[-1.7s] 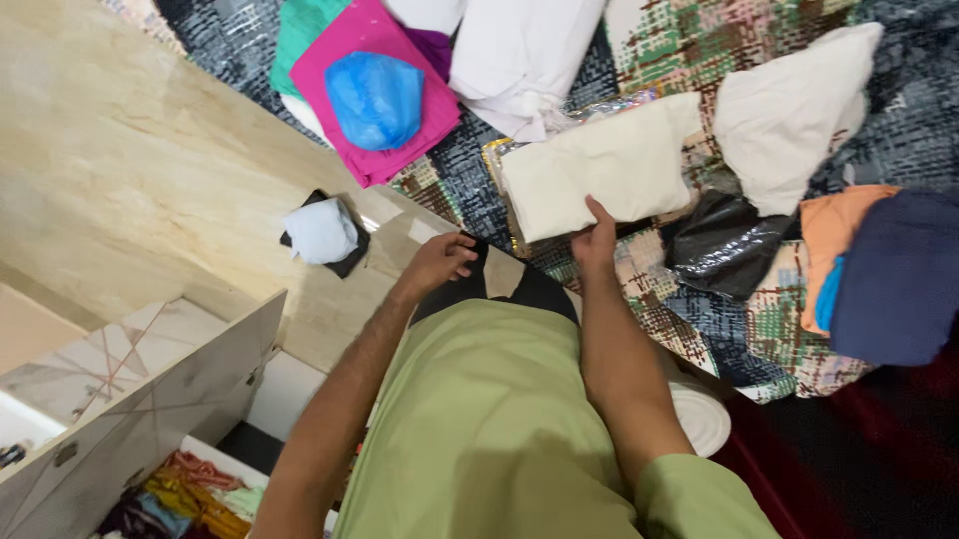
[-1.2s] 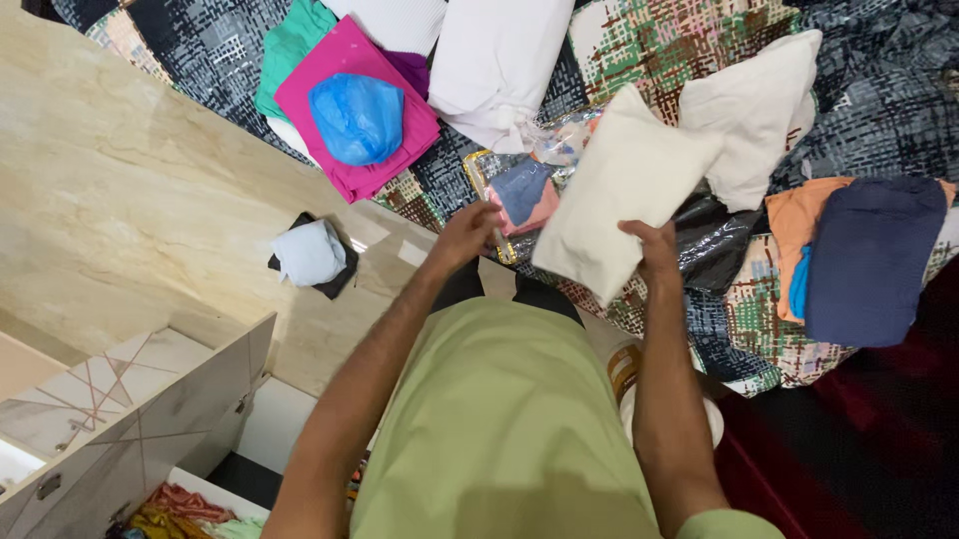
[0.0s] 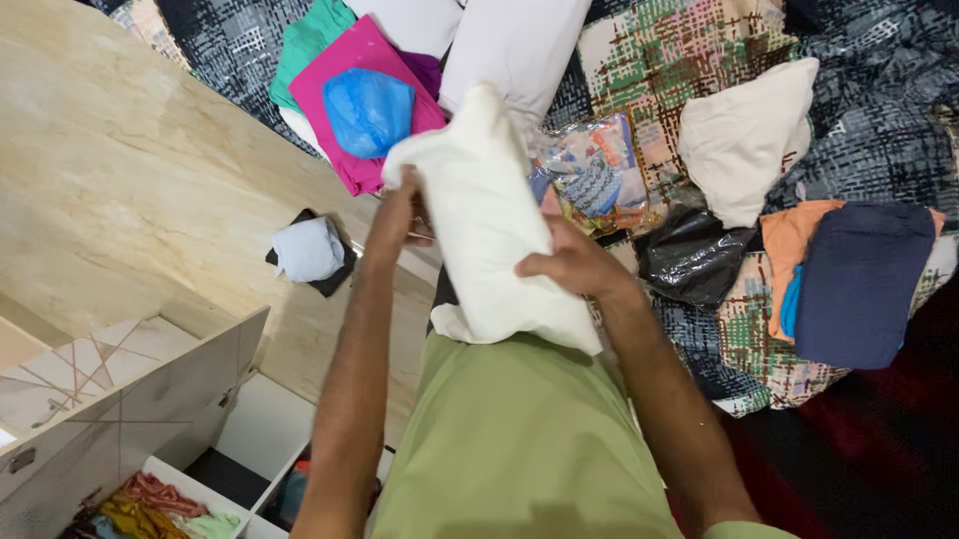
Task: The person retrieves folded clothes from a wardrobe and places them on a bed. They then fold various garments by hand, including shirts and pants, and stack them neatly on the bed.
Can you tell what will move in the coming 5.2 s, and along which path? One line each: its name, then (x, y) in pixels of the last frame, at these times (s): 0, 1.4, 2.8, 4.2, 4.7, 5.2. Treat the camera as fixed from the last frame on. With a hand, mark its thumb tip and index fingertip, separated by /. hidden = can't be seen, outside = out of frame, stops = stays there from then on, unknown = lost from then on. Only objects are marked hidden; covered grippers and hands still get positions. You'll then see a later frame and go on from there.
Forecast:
folded cream cloth: (487, 225) (462, 180) (597, 214) (518, 23) stops
clear gold-trimmed bag of colorful cloths: (577, 180) (577, 180) (577, 180) (577, 180) (566, 176) (668, 249)
left hand: (411, 169)/(437, 201) (420, 196)/(413, 167) (565, 173)/(567, 156) (449, 248)/(441, 233) (478, 242)/(473, 230) (552, 235)/(569, 157)
right hand: (522, 271)/(504, 237) (613, 207)/(568, 193) (690, 218)/(640, 174) (592, 222)/(586, 225) (605, 200)/(620, 184) (745, 237)/(742, 184)

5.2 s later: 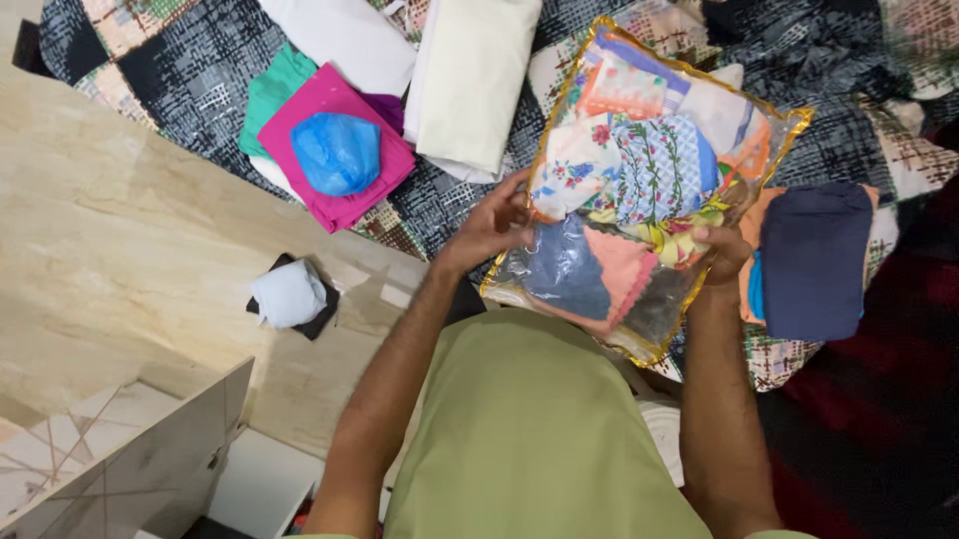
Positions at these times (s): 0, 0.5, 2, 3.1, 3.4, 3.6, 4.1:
clear gold-trimmed bag of colorful cloths: (637, 195) (565, 219) (551, 185) stops
loosely folded white garment: (730, 78) (730, 78) (742, 61) (667, 165) (430, 296) (286, 385) (215, 514)
left hand: (535, 238)/(541, 170) (502, 246)/(486, 182) (518, 267)/(514, 258) (539, 206)/(570, 199) (487, 242)/(488, 223) (419, 278)/(424, 258) (283, 382)/(299, 352)
right hand: (705, 227)/(695, 182) (641, 215)/(628, 212) (659, 182)/(705, 153) (641, 260)/(640, 219) (561, 325)/(547, 229) (462, 358)/(468, 260) (446, 291)/(401, 274)

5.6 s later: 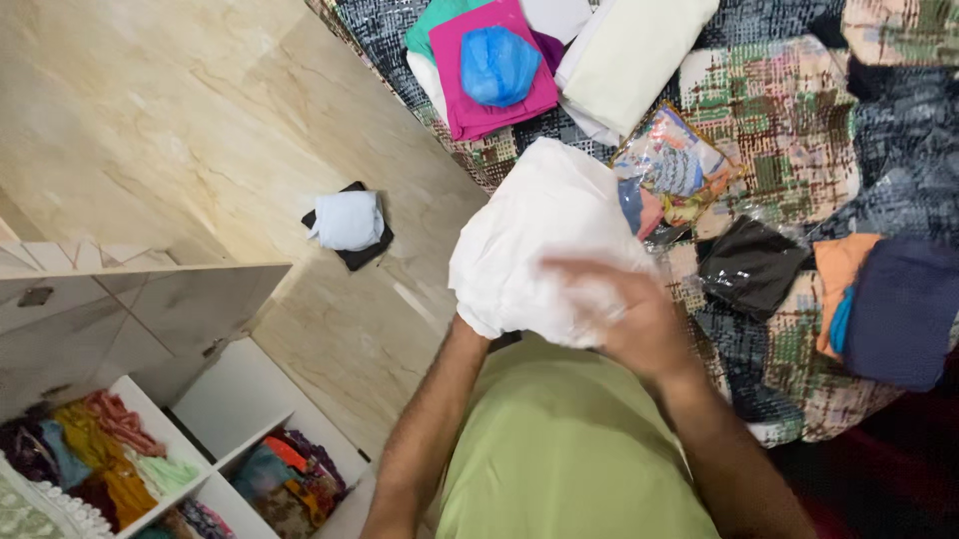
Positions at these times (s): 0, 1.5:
loosely folded white garment: (547, 243) (764, 184)
left hand: (514, 235)/(546, 242) (547, 188)/(593, 196)
right hand: (560, 304)/(553, 266) (752, 200)/(784, 153)

